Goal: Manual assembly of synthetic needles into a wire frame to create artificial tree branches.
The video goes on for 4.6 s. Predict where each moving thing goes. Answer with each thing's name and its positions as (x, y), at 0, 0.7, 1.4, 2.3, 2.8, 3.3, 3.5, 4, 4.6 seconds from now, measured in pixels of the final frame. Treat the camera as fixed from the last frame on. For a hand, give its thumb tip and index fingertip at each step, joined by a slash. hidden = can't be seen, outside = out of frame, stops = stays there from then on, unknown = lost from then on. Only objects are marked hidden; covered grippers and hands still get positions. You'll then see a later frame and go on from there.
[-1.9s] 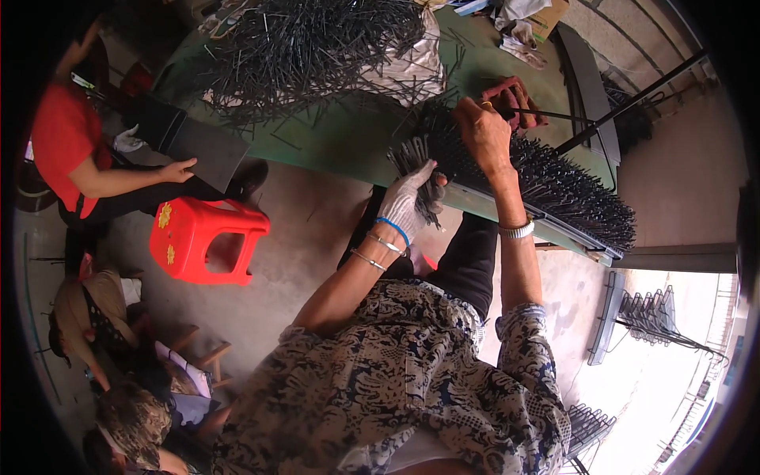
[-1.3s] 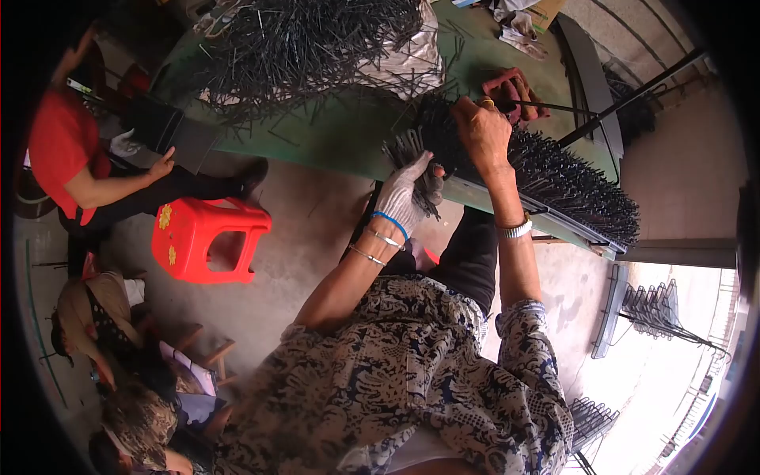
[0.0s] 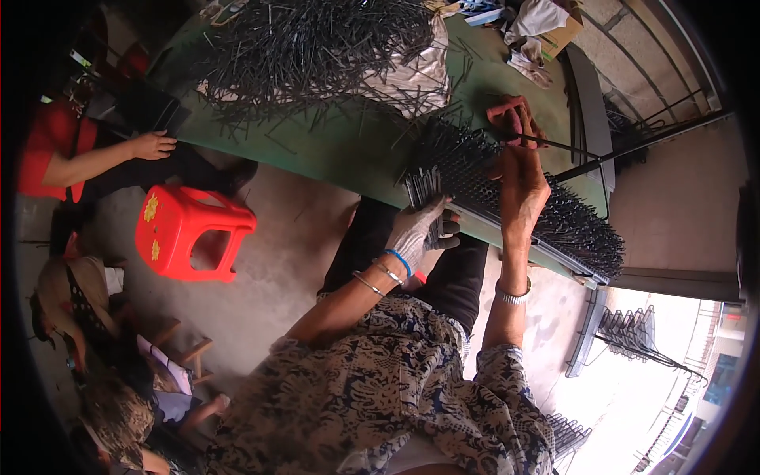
bundle of dark synthetic needles: (426, 196) (432, 211) (426, 205) (425, 197) (434, 200) (433, 198) (430, 196) (430, 197) (437, 199)
left hand: (444, 198)/(449, 202) (444, 214)/(446, 221) (439, 208)/(444, 217) (442, 199)/(447, 206) (448, 204)/(449, 213) (447, 204)/(450, 212) (445, 202)/(448, 210) (447, 203)/(451, 207) (453, 204)/(453, 210)
right hand: (499, 158)/(497, 155) (477, 151)/(476, 149) (470, 147)/(471, 145) (479, 178)/(479, 179) (489, 146)/(491, 145) (471, 150)/(471, 146) (473, 167)/(472, 164) (502, 162)/(502, 161) (483, 147)/(486, 143)

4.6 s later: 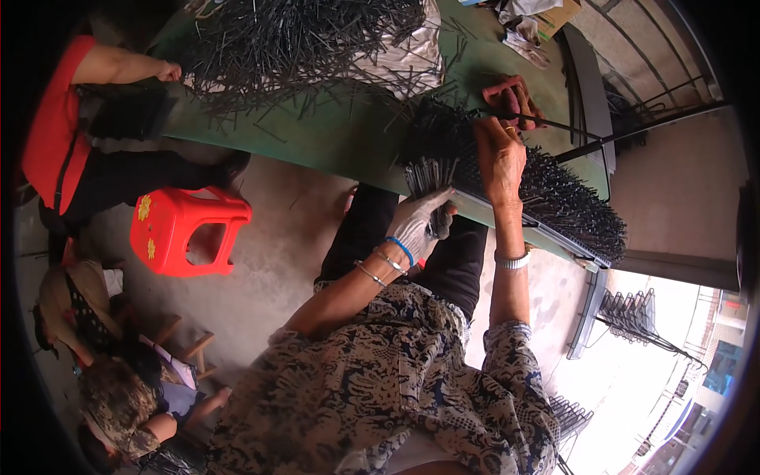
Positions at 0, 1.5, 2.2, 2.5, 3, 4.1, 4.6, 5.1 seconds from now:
left hand: (449, 188)/(448, 194) (447, 187)/(453, 194) (453, 189)/(456, 197) (454, 191)/(455, 199) (456, 186)/(461, 194) stops
right hand: (478, 128)/(481, 124) (499, 134)/(498, 130) (487, 140)/(489, 135) (486, 143)/(488, 138) (513, 144)/(513, 141) (517, 149)/(514, 150) (494, 143)/(495, 136) (519, 157)/(517, 157)

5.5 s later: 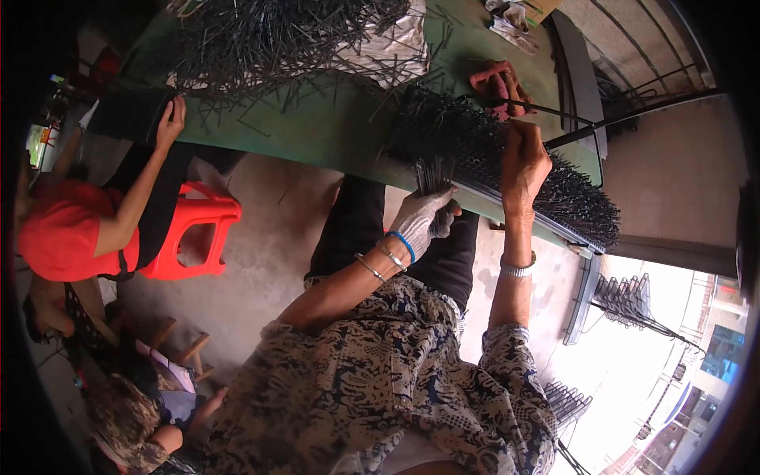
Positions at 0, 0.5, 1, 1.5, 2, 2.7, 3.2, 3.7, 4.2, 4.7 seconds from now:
bundle of dark synthetic needles: (435, 179) (434, 180) (414, 178) (400, 172) (398, 173) (394, 169) (399, 168) (400, 166) (403, 166) (410, 169)
left hand: (452, 187)/(454, 196) (450, 189)/(454, 198) (433, 180)/(441, 187) (414, 172)/(424, 173) (414, 176)/(423, 178) (408, 170)/(415, 176) (411, 170)/(422, 174) (413, 168)/(422, 175) (424, 172)/(428, 175) (426, 177)/(430, 183)
right hand: (514, 130)/(516, 126) (485, 144)/(485, 135) (445, 160)/(443, 164) (456, 101)/(457, 101) (456, 101)/(459, 100) (431, 109)/(431, 106) (430, 100)/(429, 94) (435, 116)/(442, 101) (433, 148)/(431, 147) (440, 144)/(437, 145)

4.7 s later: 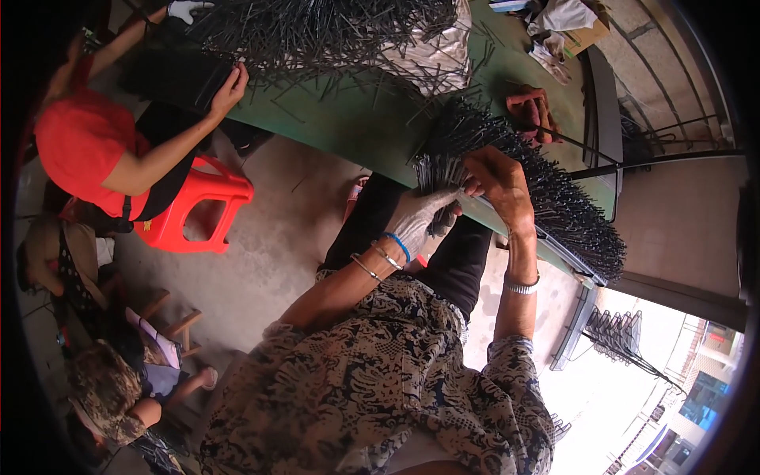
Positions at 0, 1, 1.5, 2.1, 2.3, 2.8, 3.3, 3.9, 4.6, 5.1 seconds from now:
bundle of dark synthetic needles: (439, 178) (431, 174) (419, 169) (438, 178) (437, 177) (434, 179) (432, 180) (433, 181) (436, 181) (442, 180)
left hand: (454, 188)/(456, 195) (448, 182)/(451, 188) (440, 174)/(444, 180) (453, 183)/(460, 188) (454, 184)/(458, 187) (450, 185)/(455, 188) (445, 185)/(450, 188) (447, 187)/(452, 191) (450, 189)/(453, 193) (456, 187)/(459, 190)
right hand: (474, 159)/(470, 159) (464, 155)/(462, 157) (505, 149)/(501, 147) (508, 131)/(506, 131) (510, 131)/(508, 131) (508, 134)/(507, 134) (511, 138)/(509, 137) (490, 129)/(488, 125) (480, 127)/(478, 118) (473, 166)/(468, 163)

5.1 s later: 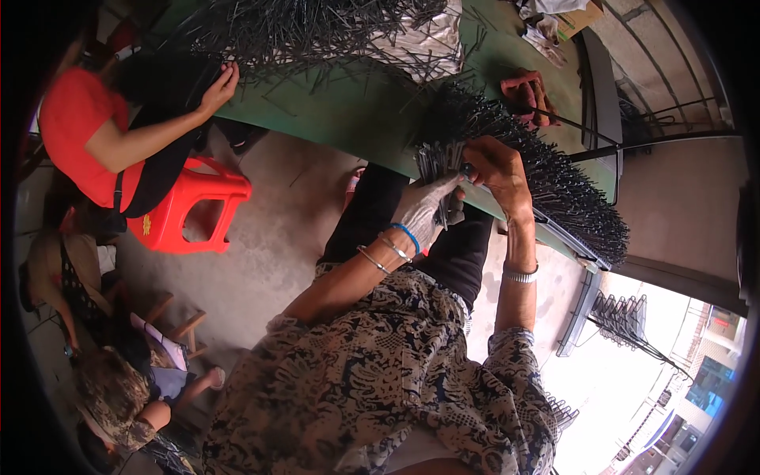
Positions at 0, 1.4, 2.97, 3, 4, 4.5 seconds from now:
left hand: (453, 174)/(457, 177) (461, 177)/(461, 186) (468, 183)/(470, 188) (467, 183)/(470, 188) (467, 183)/(471, 189) (468, 185)/(468, 195)
right hand: (469, 153)/(465, 150) (493, 125)/(494, 117) (519, 125)/(517, 120) (518, 124)/(516, 119) (504, 126)/(503, 120) (498, 125)/(497, 117)

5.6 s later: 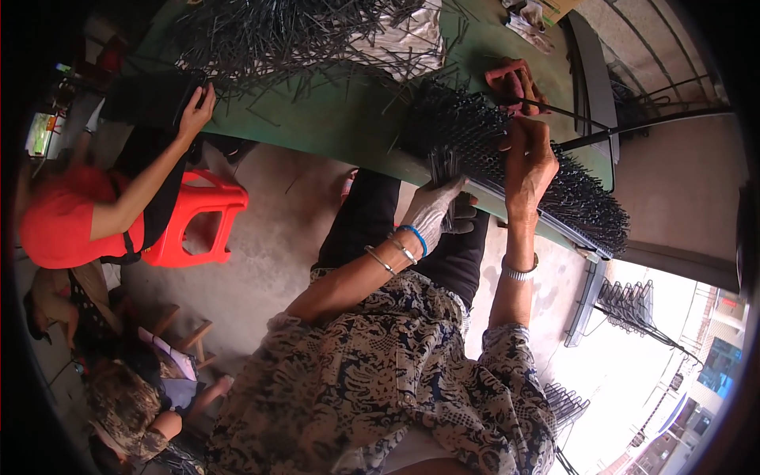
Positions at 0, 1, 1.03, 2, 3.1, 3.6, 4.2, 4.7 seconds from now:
right hand: (517, 127)/(517, 124) (487, 119)/(490, 112) (487, 119)/(490, 113) (478, 162)/(475, 159) (488, 160)/(485, 160) (488, 164)/(485, 164) (532, 130)/(532, 128) (530, 129)/(530, 126)

